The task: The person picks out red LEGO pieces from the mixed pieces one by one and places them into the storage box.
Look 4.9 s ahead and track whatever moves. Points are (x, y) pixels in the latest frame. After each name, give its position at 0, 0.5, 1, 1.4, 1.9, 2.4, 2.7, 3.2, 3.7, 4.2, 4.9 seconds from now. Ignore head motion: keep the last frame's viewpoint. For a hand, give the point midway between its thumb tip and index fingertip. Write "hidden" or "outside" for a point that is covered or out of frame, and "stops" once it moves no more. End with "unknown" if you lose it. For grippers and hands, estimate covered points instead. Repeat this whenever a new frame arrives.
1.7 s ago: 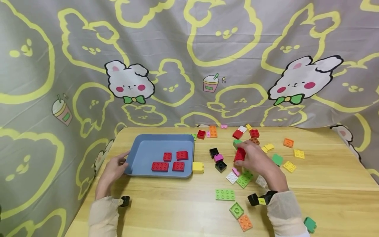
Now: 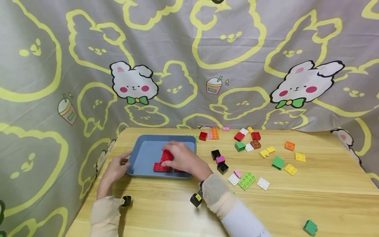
long red LEGO brick: (167, 157) (150, 158) (146, 163) stops
small square red LEGO brick: (203, 136) (203, 136) (203, 136) (203, 136) (203, 136) (203, 136) (203, 136) (201, 135) (201, 135) (199, 131) (186, 142)
right hand: (160, 158) (145, 160) (142, 165) (141, 168) (148, 151) (182, 133) (199, 131) (199, 135) (203, 138) (197, 133) (184, 146)

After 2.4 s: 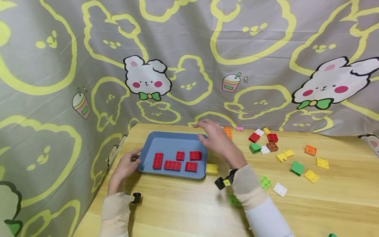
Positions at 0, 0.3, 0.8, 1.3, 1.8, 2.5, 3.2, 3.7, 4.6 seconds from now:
small square red LEGO brick: (216, 136) (216, 136) (214, 135) (213, 134) (212, 130) (198, 141) (194, 146) stops
right hand: (195, 132) (213, 131) (212, 135) (216, 138) (211, 133) (196, 146) (194, 148) (193, 146) (226, 130)

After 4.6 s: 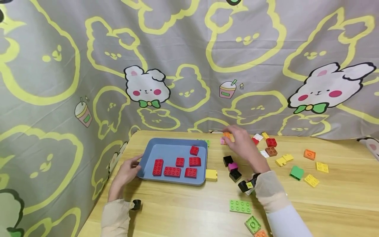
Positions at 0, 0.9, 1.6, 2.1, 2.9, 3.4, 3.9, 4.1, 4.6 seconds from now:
small red LEGO block: (255, 141) (253, 140) (251, 141) (248, 140) (239, 137) (228, 139) (216, 145) (212, 148) (204, 150)
right hand: (224, 135) (249, 138) (249, 142) (246, 139) (237, 136) (225, 139) (213, 145) (209, 148) (200, 151)

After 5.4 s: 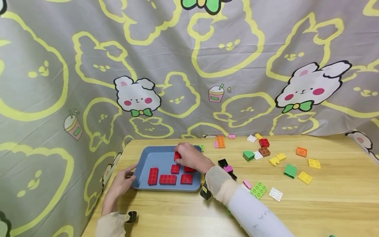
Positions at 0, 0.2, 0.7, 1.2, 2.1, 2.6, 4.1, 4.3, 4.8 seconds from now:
small square red LEGO brick: (264, 143) (264, 143) (264, 143) (264, 143) (264, 143) hidden (262, 140) (260, 138) (248, 137)
right hand: (174, 158) (174, 159) (173, 162) (174, 157) (220, 135) (248, 132) (262, 140) (261, 140) (249, 140)

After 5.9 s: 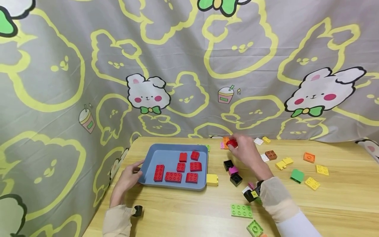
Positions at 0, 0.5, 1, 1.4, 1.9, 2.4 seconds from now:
small square red LEGO brick: (232, 143) (220, 144) (206, 146) (200, 148) (184, 153) (173, 157)
right hand: (231, 143) (218, 144) (205, 146) (197, 148) (182, 154) (170, 159)

